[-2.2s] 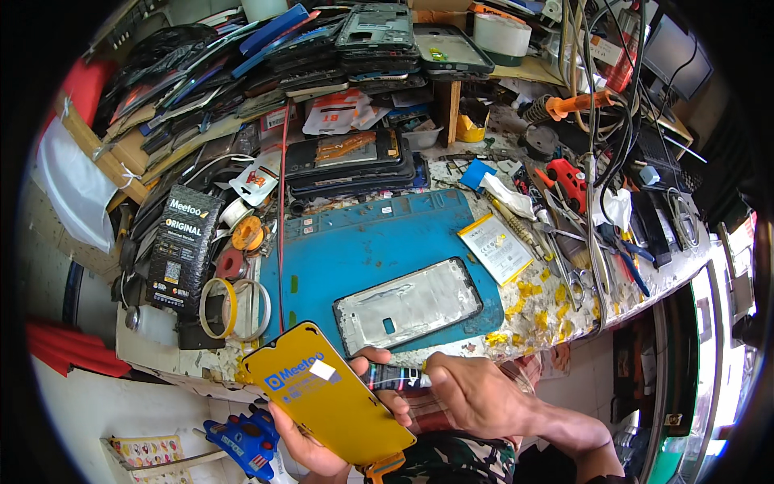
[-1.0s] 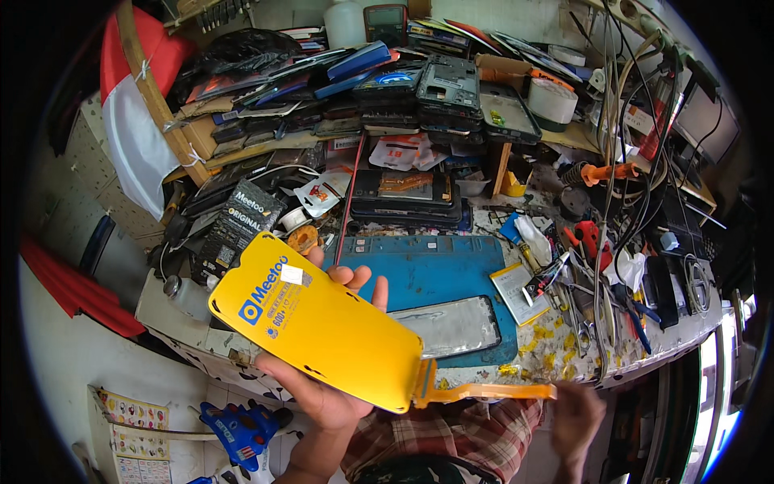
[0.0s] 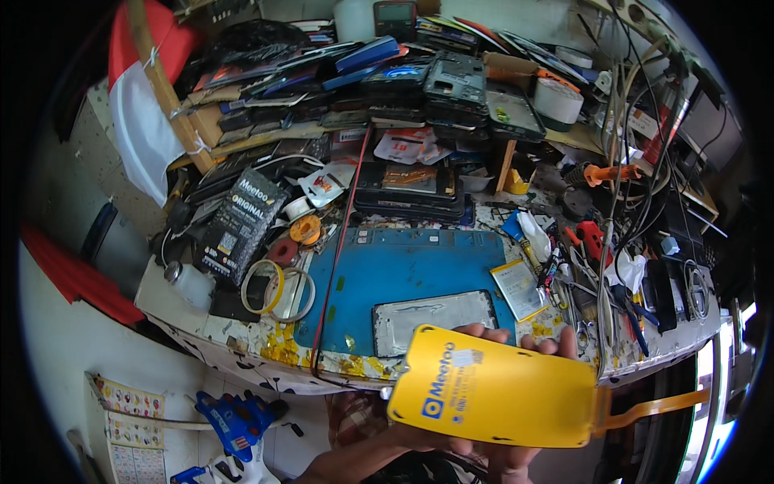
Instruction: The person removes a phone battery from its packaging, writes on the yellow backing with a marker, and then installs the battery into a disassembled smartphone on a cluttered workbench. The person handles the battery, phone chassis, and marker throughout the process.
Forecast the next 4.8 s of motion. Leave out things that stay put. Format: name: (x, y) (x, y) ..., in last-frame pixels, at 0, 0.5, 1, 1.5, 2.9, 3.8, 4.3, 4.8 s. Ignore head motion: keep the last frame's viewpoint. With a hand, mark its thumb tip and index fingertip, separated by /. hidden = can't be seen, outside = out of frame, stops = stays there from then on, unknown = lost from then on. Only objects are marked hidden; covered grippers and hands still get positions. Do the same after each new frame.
replacement phone screen with yellow backing: (496, 390) (600, 358) (583, 346) (519, 313) (491, 320) (415, 325) (399, 324) (395, 324)
phone chassis frame: (435, 319) (435, 319) (435, 319) (438, 305) (405, 304) (370, 333) (363, 337) (356, 340)
left hand: (458, 454)/(474, 323) (389, 394)/(373, 313) (388, 358)/(361, 263) (402, 339)/(353, 225) (379, 340)/(341, 220) (371, 400)/(351, 273) (361, 401)/(352, 278) (364, 394)/(349, 280)
right hand: (544, 450)/(563, 333) (583, 410)/(655, 304) (553, 402)/(633, 289) (492, 366)/(557, 276) (472, 377)/(499, 300) (420, 375)/(400, 323) (410, 374)/(389, 328) (402, 371)/(381, 327)

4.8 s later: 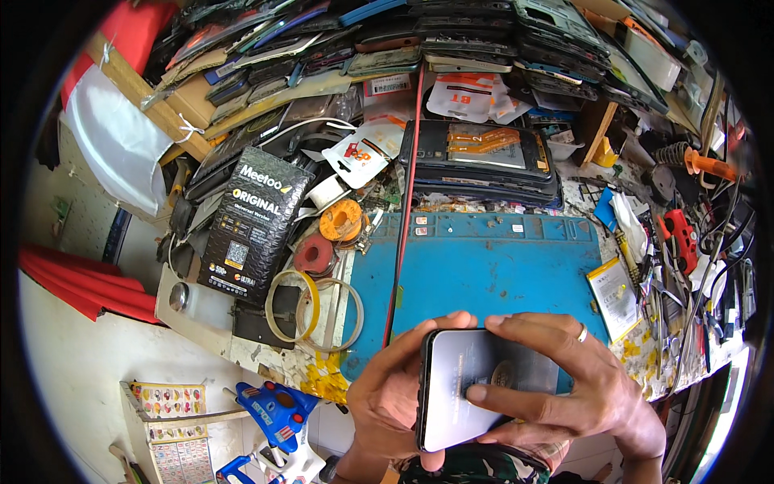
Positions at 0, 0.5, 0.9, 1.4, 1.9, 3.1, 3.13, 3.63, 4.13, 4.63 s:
left hand: (447, 478)/(419, 321) (457, 449)/(415, 315) (464, 442)/(419, 320) outside/(418, 318) outside/(422, 323) (459, 477)/(423, 331) (459, 478)/(423, 332) unknown
right hand: (488, 433)/(471, 395) (485, 429)/(464, 414) (486, 426)/(460, 419) (492, 458)/(458, 421) (491, 449)/(460, 424) (488, 463)/(457, 425) (488, 459)/(458, 425) (487, 464)/(458, 421) (488, 467)/(458, 421) (494, 479)/(458, 423)

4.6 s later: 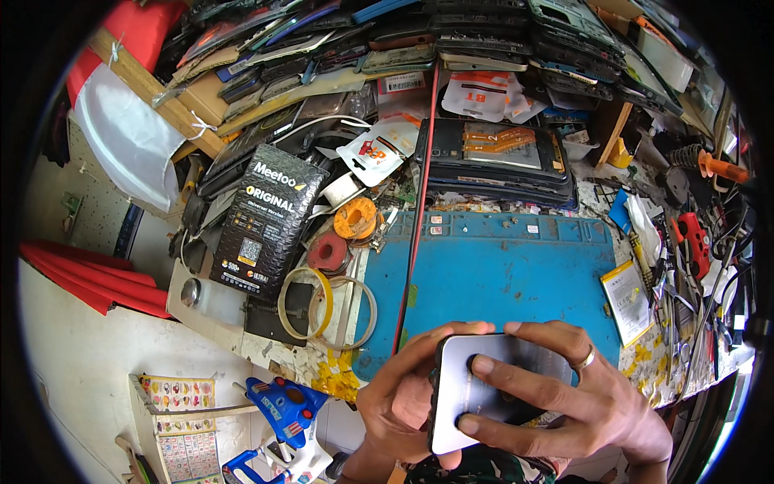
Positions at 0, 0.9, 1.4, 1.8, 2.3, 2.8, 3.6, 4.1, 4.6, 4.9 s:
replacement phone screen with yellow backing: (499, 387) (496, 387) (494, 381) (492, 377) (528, 405) (539, 421) (541, 426) (525, 422) stops
phone chassis frame: (435, 393) (432, 390) (493, 385) (491, 381) (528, 408) (539, 424) (541, 428) (525, 424) stops
left hand: (469, 469)/(438, 328) (477, 455)/(438, 326) (468, 449)/(416, 312) (483, 438)/(399, 287) (437, 328)/(529, 313) (475, 352)/(556, 345) outside/(464, 476) outside stops
right hand: (501, 482)/(468, 424) (504, 445)/(467, 423) (478, 448)/(460, 419) (480, 435)/(505, 402) outside/(581, 464) outside outside outside outside outside

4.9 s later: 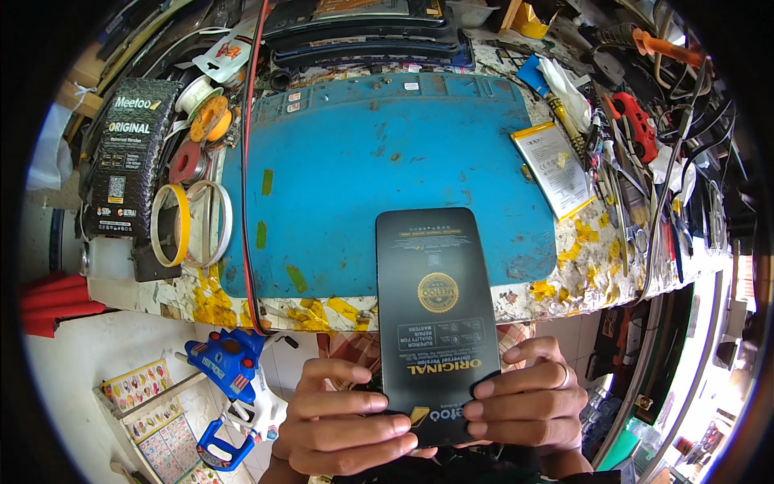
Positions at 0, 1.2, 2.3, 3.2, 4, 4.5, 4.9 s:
left hand: (432, 445)/(407, 450) (421, 452)/(354, 438) (433, 446)/(380, 433) (440, 440)/(392, 441) (421, 445)/(358, 459) (417, 444)/(359, 455) (411, 448)/(355, 454)
right hand: (469, 430)/(469, 433) (453, 454)/(491, 425) (465, 446)/(486, 431) (460, 442)/(480, 438) (458, 440)/(463, 440) (470, 425)/(458, 425) (464, 432)/(453, 436)

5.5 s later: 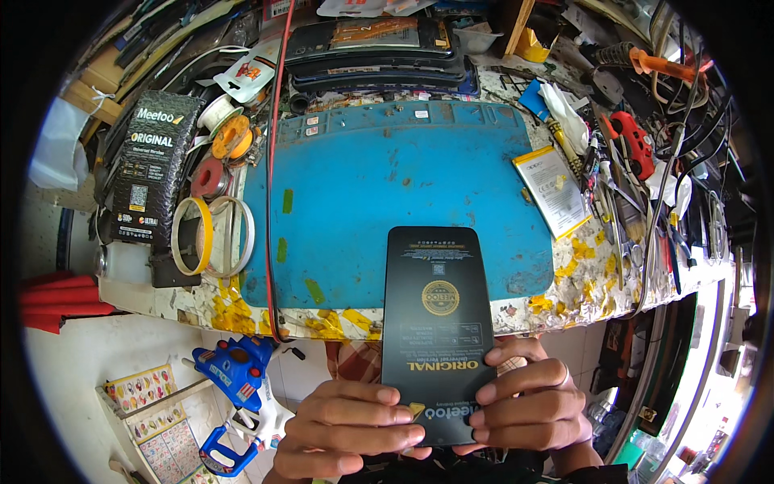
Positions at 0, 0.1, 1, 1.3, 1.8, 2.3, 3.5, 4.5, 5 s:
replacement phone screen with yellow backing: (438, 334) (439, 334) (442, 322) (449, 332) (436, 316) (408, 304) (413, 312) (418, 311) (423, 308)
phone chassis frame: (438, 336) (439, 336) (442, 327) (449, 337) (436, 322) (408, 310) (413, 317) (418, 316) (422, 313)
left hand: (415, 446)/(347, 455) (418, 444)/(353, 450) (438, 421)/(333, 367) (399, 421)/(300, 313) (418, 391)/(310, 300) (374, 354)/(298, 306) (388, 374)/(302, 309) (389, 369)/(299, 324) (384, 367)/(289, 333)
right hand: (467, 441)/(475, 441) (466, 443)/(483, 443) (489, 352)/(505, 319) (485, 334)/(488, 320) (470, 360)/(459, 324) (430, 348)/(427, 321) (443, 360)/(447, 327) (464, 352)/(472, 326) (465, 355)/(472, 329)

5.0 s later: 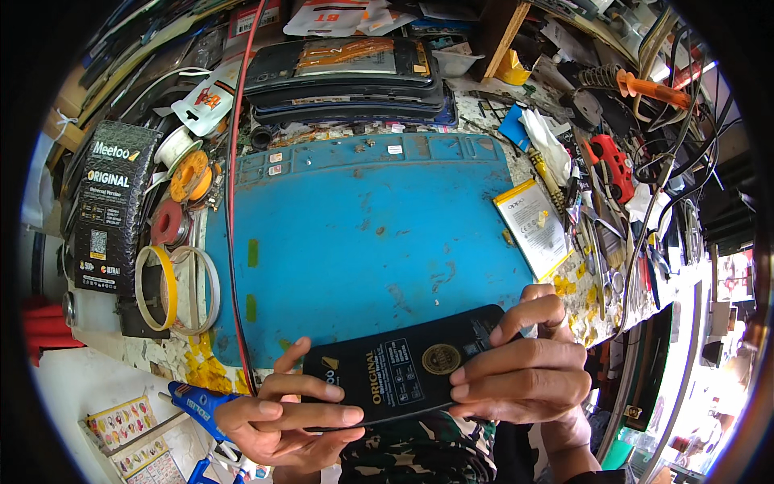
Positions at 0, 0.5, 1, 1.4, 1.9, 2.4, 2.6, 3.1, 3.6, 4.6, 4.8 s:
left hand: (369, 422)/(269, 401) (360, 434)/(258, 391) (354, 437)/(253, 386) (342, 431)/(245, 383) (336, 427)/(241, 381) (330, 424)/(241, 378) (329, 421)/(238, 378) (360, 422)/(255, 393) (371, 419)/(279, 404) (314, 405)/(280, 317) (314, 393)/(289, 309)
right hand: (452, 408)/(458, 386) (461, 407)/(466, 385) (476, 396)/(489, 376) (485, 393)/(495, 363) (492, 395)/(503, 365) (501, 391)/(512, 364) (501, 390)/(513, 366) (479, 401)/(494, 373) (466, 410)/(480, 378) (435, 325)/(423, 290) (442, 324)/(429, 276)

